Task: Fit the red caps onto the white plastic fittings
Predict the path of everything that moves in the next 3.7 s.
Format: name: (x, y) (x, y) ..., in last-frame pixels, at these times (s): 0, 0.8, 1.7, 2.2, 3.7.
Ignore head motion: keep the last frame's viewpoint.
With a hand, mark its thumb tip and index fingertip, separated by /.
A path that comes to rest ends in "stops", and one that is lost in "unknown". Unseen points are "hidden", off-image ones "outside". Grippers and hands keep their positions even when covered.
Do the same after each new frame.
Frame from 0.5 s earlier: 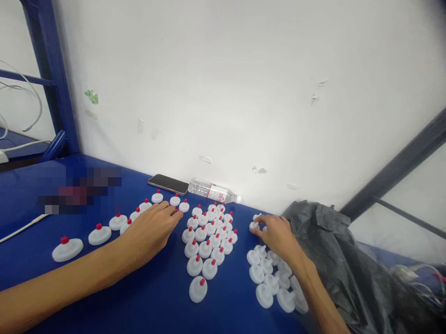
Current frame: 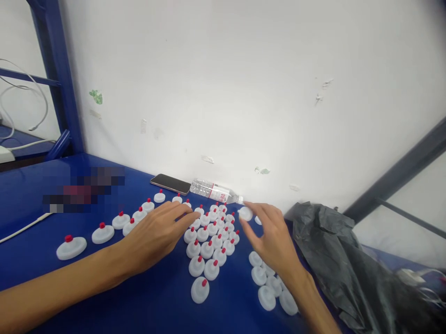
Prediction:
white plastic fitting: (245, 213) (213, 244) (207, 247) (204, 248) (209, 201)
small red cap: hidden (207, 231) (197, 243) hidden hidden
left hand: (183, 220)/(199, 219) (194, 237)/(209, 236) (189, 242)/(195, 253) (188, 243)/(191, 257) (161, 234)/(172, 235)
right hand: (245, 220)/(243, 205) (211, 249)/(207, 228) (201, 258)/(203, 230) (201, 256)/(200, 231) (211, 198)/(210, 199)

